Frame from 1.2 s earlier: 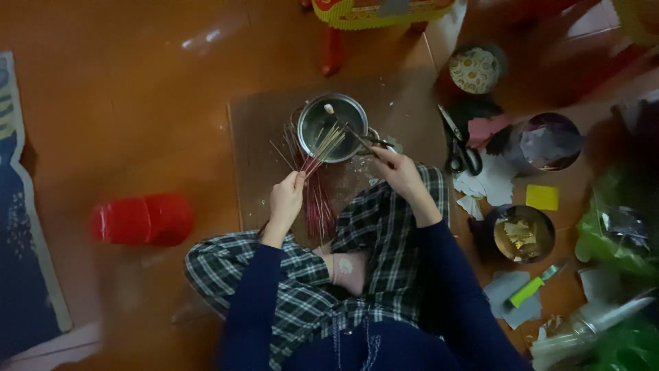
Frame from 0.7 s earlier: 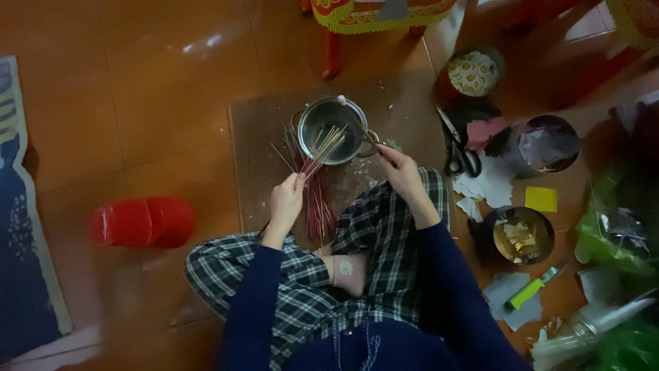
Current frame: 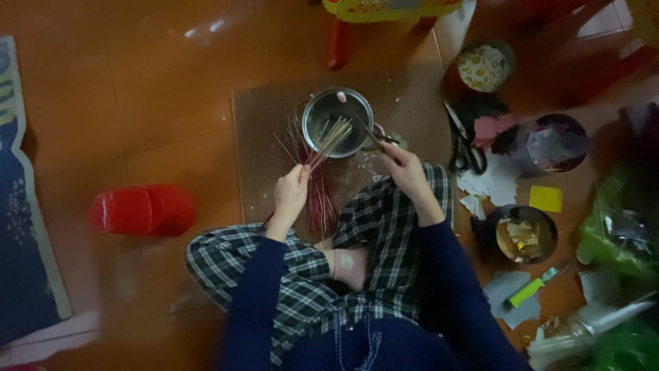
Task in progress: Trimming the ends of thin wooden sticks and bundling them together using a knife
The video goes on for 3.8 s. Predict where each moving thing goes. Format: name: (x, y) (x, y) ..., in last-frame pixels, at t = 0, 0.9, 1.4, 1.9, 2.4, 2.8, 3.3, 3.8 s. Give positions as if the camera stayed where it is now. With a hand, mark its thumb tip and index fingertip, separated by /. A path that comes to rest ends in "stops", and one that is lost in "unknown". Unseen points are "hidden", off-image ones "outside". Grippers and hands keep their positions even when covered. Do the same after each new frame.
bundle of thin red-ended wooden sticks: (310, 168) (305, 166) (294, 152) (303, 152) (292, 150) stops
thin dark knife with white lump on tip: (367, 129) (363, 141) (368, 132) (369, 130) (355, 132) (362, 148) (369, 133) (368, 133)
left hand: (308, 166)/(305, 183) (307, 161)/(303, 178) (297, 146)/(296, 157) (311, 146)/(307, 158) (299, 146)/(294, 147) (307, 149)/(307, 143) (303, 149)/(303, 149) (301, 152)/(298, 149)
right hand: (382, 158)/(378, 142) (383, 164)/(372, 147) (392, 162)/(386, 152) (389, 154)/(384, 145) (367, 154)/(364, 154) (384, 170)/(375, 156) (383, 152)/(377, 150) (389, 168)/(385, 143)

